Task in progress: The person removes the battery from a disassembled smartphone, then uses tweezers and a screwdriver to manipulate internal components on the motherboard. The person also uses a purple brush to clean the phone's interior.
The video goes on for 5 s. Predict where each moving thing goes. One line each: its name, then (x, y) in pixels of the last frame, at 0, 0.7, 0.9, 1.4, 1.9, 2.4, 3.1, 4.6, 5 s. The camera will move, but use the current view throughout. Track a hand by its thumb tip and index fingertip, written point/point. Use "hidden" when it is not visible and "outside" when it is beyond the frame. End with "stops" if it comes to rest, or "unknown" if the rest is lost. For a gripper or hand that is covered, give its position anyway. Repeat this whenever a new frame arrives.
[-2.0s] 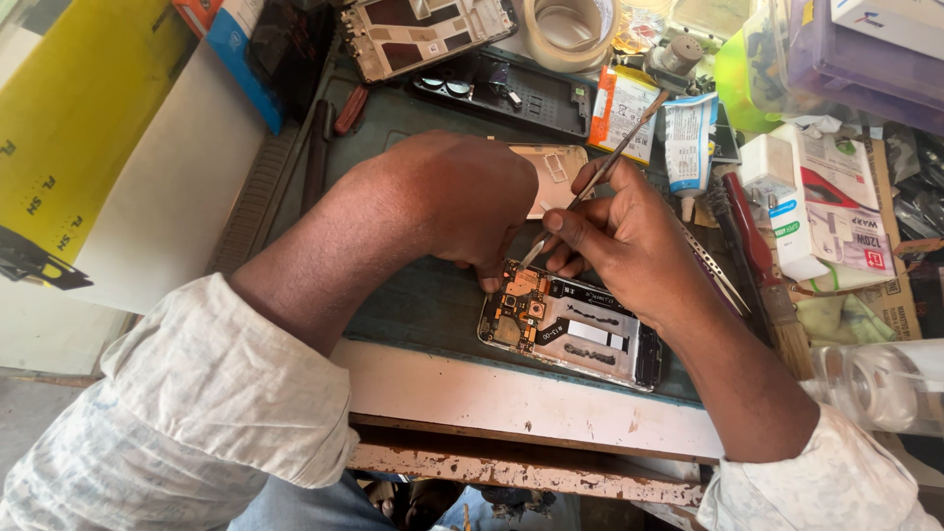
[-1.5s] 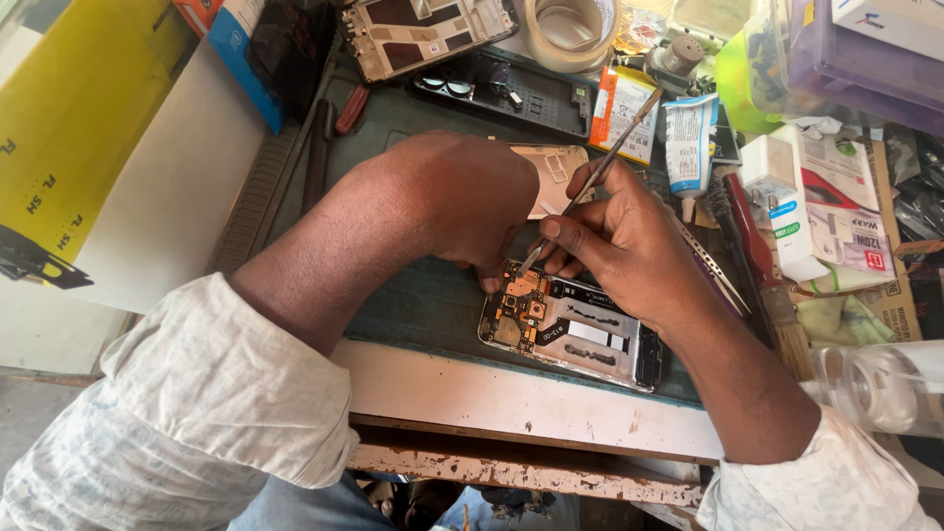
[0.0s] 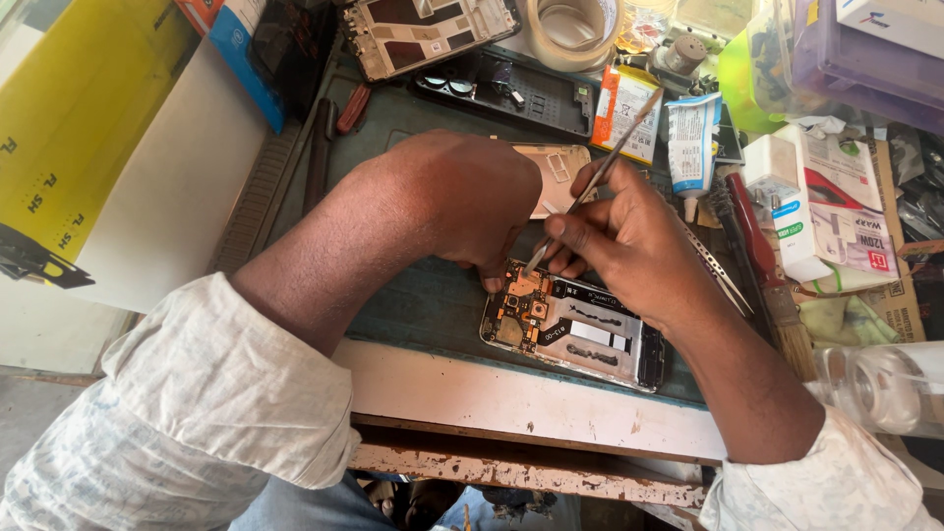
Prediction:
thin metal pry tool: (594, 180) (594, 180) (597, 178) (597, 179) (594, 182) (592, 185) (601, 184) (689, 185) (692, 183)
left hand: (484, 290)/(481, 247) (483, 290)/(481, 245) (482, 288)/(481, 246) (483, 289)/(484, 248) (483, 291)/(483, 249) (485, 291)/(478, 250) (492, 287)/(490, 250) (545, 307)/(496, 255) (524, 239)/(504, 220)
right hand: (554, 218)/(570, 198) (554, 217)/(573, 196) (554, 214)/(573, 190) (557, 217)/(574, 194) (558, 221)/(572, 199) (555, 226)/(569, 201) (569, 219)/(585, 190) (636, 225)/(659, 198) (634, 226)/(657, 201)

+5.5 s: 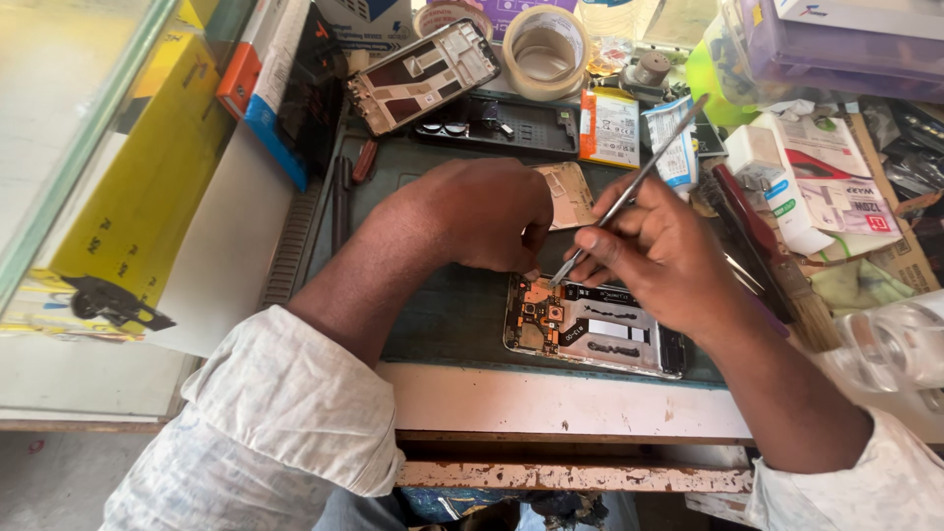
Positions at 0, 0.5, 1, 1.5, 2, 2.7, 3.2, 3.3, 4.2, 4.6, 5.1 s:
thin metal pry tool: (630, 189) (622, 192) (622, 192) (618, 201) (668, 165) (664, 275) (664, 275) (664, 275) (664, 275) (664, 275) hidden
purple toothbrush: (745, 294) (745, 294) (745, 294) (745, 294) (745, 294) (745, 294) (745, 294) (745, 294) (733, 289) (672, 243) (623, 270)
left hand: (525, 274)/(520, 254) (519, 272)/(516, 264) (520, 275)/(515, 262) (520, 276)/(514, 260) (525, 268)/(517, 255) (529, 273)/(520, 249) (529, 258)/(525, 247) (522, 252)/(524, 246) (521, 257)/(517, 239) (504, 281)/(501, 250) (504, 286)/(501, 249)
right hand: (590, 239)/(598, 209) (583, 236)/(595, 211) (580, 239)/(592, 214) (575, 251)/(589, 225) (656, 216)/(659, 200) (729, 243)/(731, 232) (724, 259)/(722, 244) (734, 268)/(728, 248) (707, 277)/(714, 255) (664, 259)/(669, 235) (612, 284)/(601, 265)

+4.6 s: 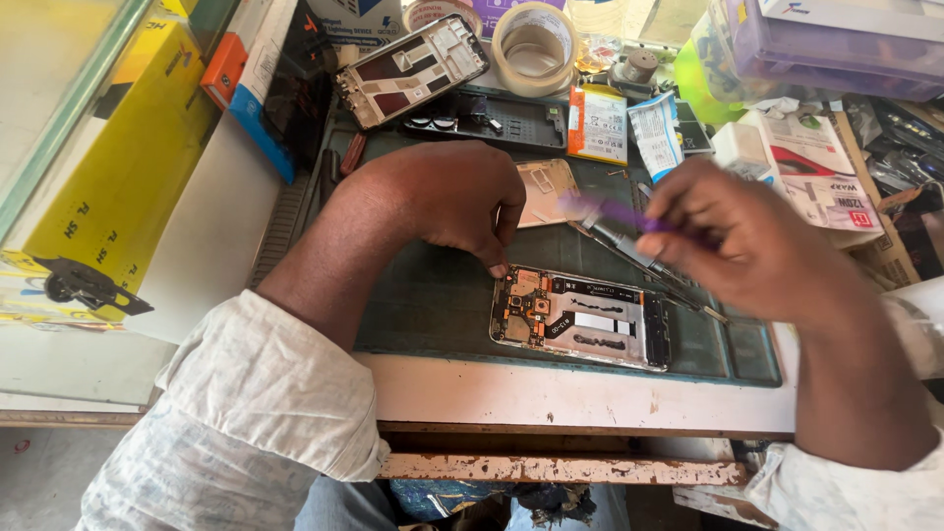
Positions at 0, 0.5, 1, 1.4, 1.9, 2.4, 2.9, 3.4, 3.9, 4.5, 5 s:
purple toothbrush: (649, 224) (605, 255) (593, 285) (597, 295) (600, 278) (637, 258) (612, 254) (611, 257) (581, 332) (611, 257) (662, 216)
left hand: (493, 273)/(490, 243) (493, 278)/(491, 241) (494, 282)/(497, 243) (493, 282)/(498, 244) (494, 282)/(498, 246) (493, 283)/(499, 247) (491, 283)/(500, 248) (491, 284)/(498, 246) (493, 283)/(497, 246) (521, 306)/(536, 278) (537, 271)/(565, 206)
right hand: (652, 249)/(657, 225) (601, 276)/(590, 257) (603, 311)/(586, 294) (597, 318)/(587, 308) (600, 299)/(592, 285) (637, 283)/(624, 263) (600, 276)/(600, 261) (600, 279)/(594, 264) (588, 354)/(583, 338) (608, 271)/(611, 258) (643, 221)/(663, 208)

